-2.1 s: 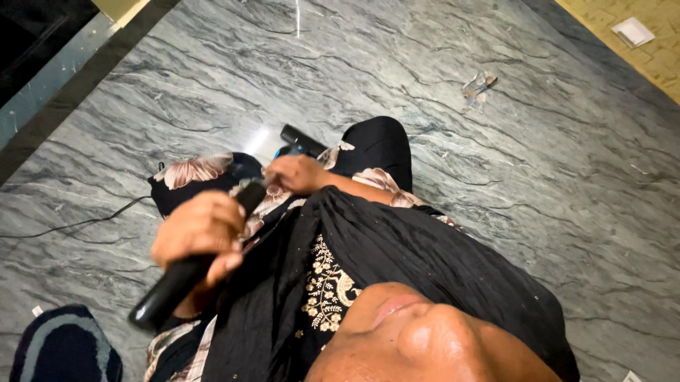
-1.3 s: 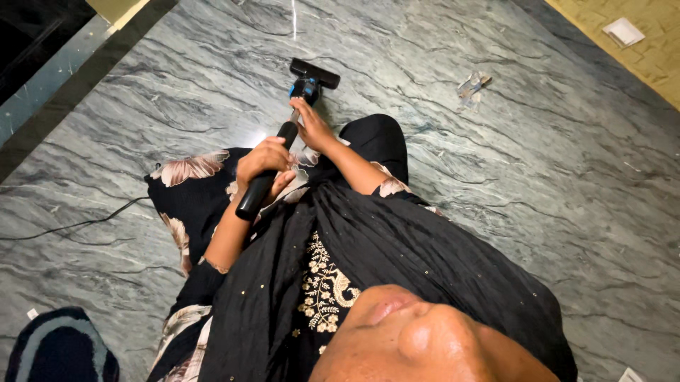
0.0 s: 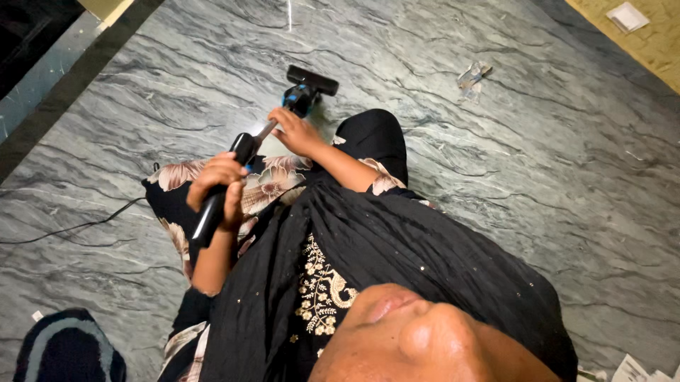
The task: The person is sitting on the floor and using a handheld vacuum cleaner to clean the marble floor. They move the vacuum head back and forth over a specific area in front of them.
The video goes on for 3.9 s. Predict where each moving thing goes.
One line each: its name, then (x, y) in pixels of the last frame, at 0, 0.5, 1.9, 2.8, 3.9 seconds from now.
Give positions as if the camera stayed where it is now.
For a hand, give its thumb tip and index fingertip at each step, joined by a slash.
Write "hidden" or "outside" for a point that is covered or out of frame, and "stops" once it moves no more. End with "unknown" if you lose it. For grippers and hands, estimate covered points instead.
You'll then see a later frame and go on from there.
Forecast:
black and blue stick vacuum cleaner: (267, 129) (267, 146) (280, 145) (273, 145) (261, 170)
left hand: (238, 183)/(231, 182) (236, 194)/(225, 193) (260, 200)/(253, 196) (244, 200)/(237, 193) (215, 236)/(198, 227)
right hand: (272, 131)/(272, 118) (280, 141)/(275, 134) (287, 145)/(281, 135) (279, 142)/(275, 132) (274, 166)/(268, 158)

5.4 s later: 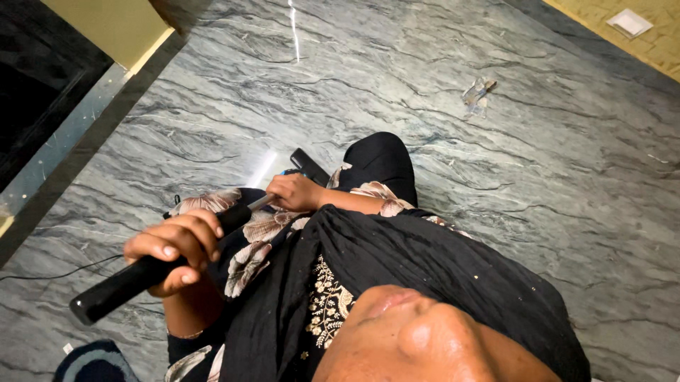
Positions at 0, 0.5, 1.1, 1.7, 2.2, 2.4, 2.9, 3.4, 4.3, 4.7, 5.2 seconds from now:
black and blue stick vacuum cleaner: (260, 202) (279, 157) (278, 188) (267, 193) (295, 140) (283, 157) (248, 211) (276, 163) (267, 206) (277, 165) (287, 146)
left hand: (195, 274)/(169, 249) (233, 195)/(226, 193) (238, 252)/(232, 248) (230, 259)/(210, 253) (280, 186)/(275, 185) (258, 202)/(252, 197) (174, 291)/(150, 280) (247, 219)/(240, 215) (254, 279)/(239, 274) (272, 217)/(262, 218) (288, 189)/(281, 187)
right hand: (270, 202)/(272, 194) (302, 153)/(293, 137) (293, 186)/(276, 177) (276, 190)/(269, 180) (299, 153)/(299, 124) (295, 161)/(291, 141) (271, 205)/(263, 198) (285, 167)/(284, 142) (269, 207)/(268, 198) (277, 163)/(276, 155) (292, 149)/(288, 134)

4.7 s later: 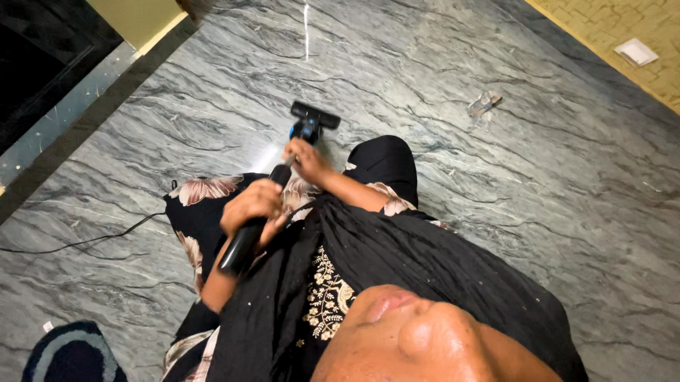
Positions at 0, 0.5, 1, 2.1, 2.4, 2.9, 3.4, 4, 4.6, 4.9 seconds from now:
black and blue stick vacuum cleaner: (289, 161) (300, 143) (271, 186) (292, 153) (275, 190) (270, 181) (300, 141) (294, 165) (272, 177) (288, 158)
left hand: (285, 212)/(276, 212) (301, 186)/(295, 183) (237, 235)/(225, 223) (283, 184)/(278, 180) (259, 230)/(245, 225) (242, 227)/(223, 226) (291, 185)/(285, 180) (284, 208)/(277, 200) (230, 231)/(216, 222) (262, 202)/(255, 196)
right hand: (287, 159)/(287, 151) (302, 147)/(299, 132) (272, 189)/(274, 180) (296, 153)/(295, 141) (278, 191)/(282, 182) (277, 179)/(280, 171) (303, 144)/(302, 123) (295, 166)/(296, 158) (279, 177)/(281, 170) (293, 157)/(293, 148)

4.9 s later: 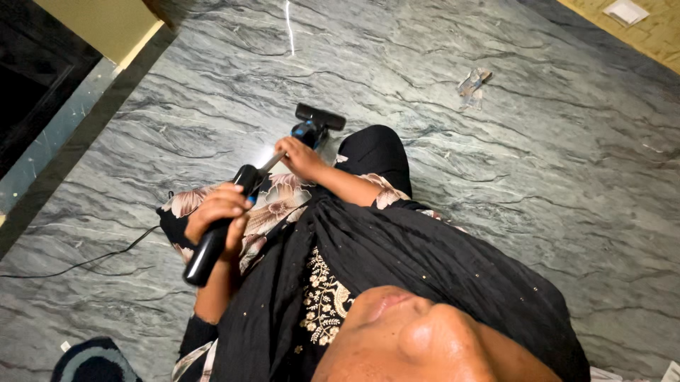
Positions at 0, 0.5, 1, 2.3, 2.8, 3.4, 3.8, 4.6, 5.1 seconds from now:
black and blue stick vacuum cleaner: (272, 162) (292, 146) (262, 199) (286, 147) (262, 193) (269, 179) (293, 136) (274, 187) (286, 161)
left hand: (244, 215)/(236, 209) (285, 192)/(280, 190) (237, 255)/(223, 253) (279, 193)/(274, 191) (232, 251)/(220, 242) (246, 238)/(236, 237) (295, 183)/(289, 183) (258, 252)/(243, 244) (274, 224)/(270, 222)
right hand: (281, 159)/(280, 150) (296, 143)/(293, 123) (275, 196)/(273, 188) (288, 154)/(291, 130) (276, 188)/(271, 180) (280, 172)/(274, 164) (291, 145)/(293, 114) (276, 184)/(281, 178) (282, 156)/(283, 143)

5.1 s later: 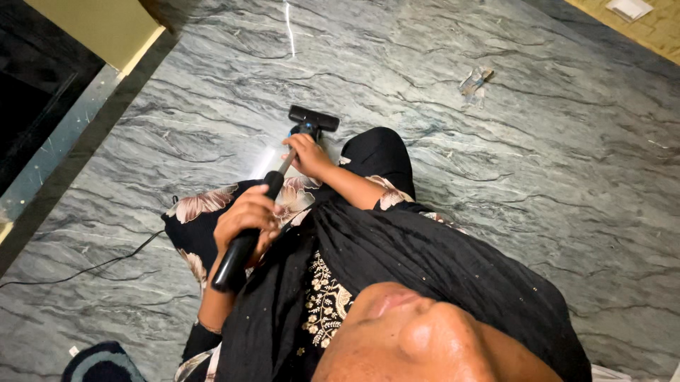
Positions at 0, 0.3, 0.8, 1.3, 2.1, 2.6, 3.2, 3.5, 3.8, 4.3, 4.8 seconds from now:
black and blue stick vacuum cleaner: (287, 162) (295, 138) (276, 156) (253, 196) (278, 126) (274, 181) (266, 183) (268, 147) (271, 134) (254, 197) (269, 173)
left hand: (275, 226)/(271, 223) (300, 189)/(294, 187) (279, 194)/(269, 193) (213, 260)/(199, 253) (269, 172)/(263, 170) (254, 241)/(244, 236) (229, 245)/(216, 244) (243, 193)/(235, 189) (258, 174)/(249, 170) (199, 254)/(186, 252) (241, 223)/(230, 221)
right hand: (284, 158)/(285, 145) (291, 153)/(286, 130) (277, 159)/(275, 146) (273, 187)/(265, 179) (281, 164)/(285, 125) (287, 172)/(279, 165) (287, 171)/(278, 162) (284, 166)/(282, 128) (282, 165)/(283, 127) (283, 186)/(276, 182) (286, 167)/(282, 155)

